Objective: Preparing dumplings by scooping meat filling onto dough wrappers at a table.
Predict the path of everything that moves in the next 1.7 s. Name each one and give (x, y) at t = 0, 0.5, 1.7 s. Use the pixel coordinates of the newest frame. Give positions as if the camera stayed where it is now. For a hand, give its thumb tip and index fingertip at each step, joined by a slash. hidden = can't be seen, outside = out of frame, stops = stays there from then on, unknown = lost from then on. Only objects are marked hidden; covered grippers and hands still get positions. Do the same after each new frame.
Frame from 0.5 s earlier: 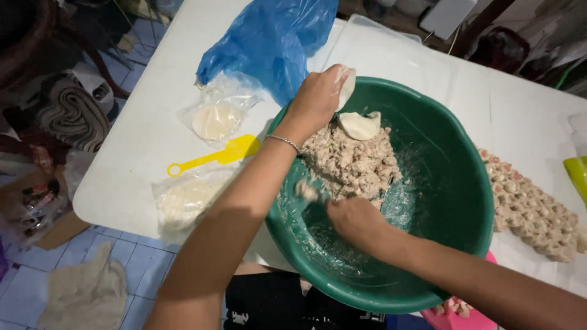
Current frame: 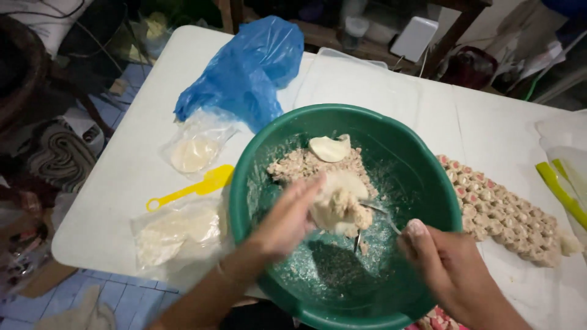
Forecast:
metal spoon: (378, 213) (382, 259) (378, 196)
dumpling wrapper with meat filling: (338, 204) (358, 254) (355, 229)
left hand: (319, 181)/(329, 184) (349, 220)/(352, 228) (365, 251)/(342, 209)
right hand: (408, 227)/(404, 269) (408, 264)/(417, 276) (366, 246)/(360, 234)

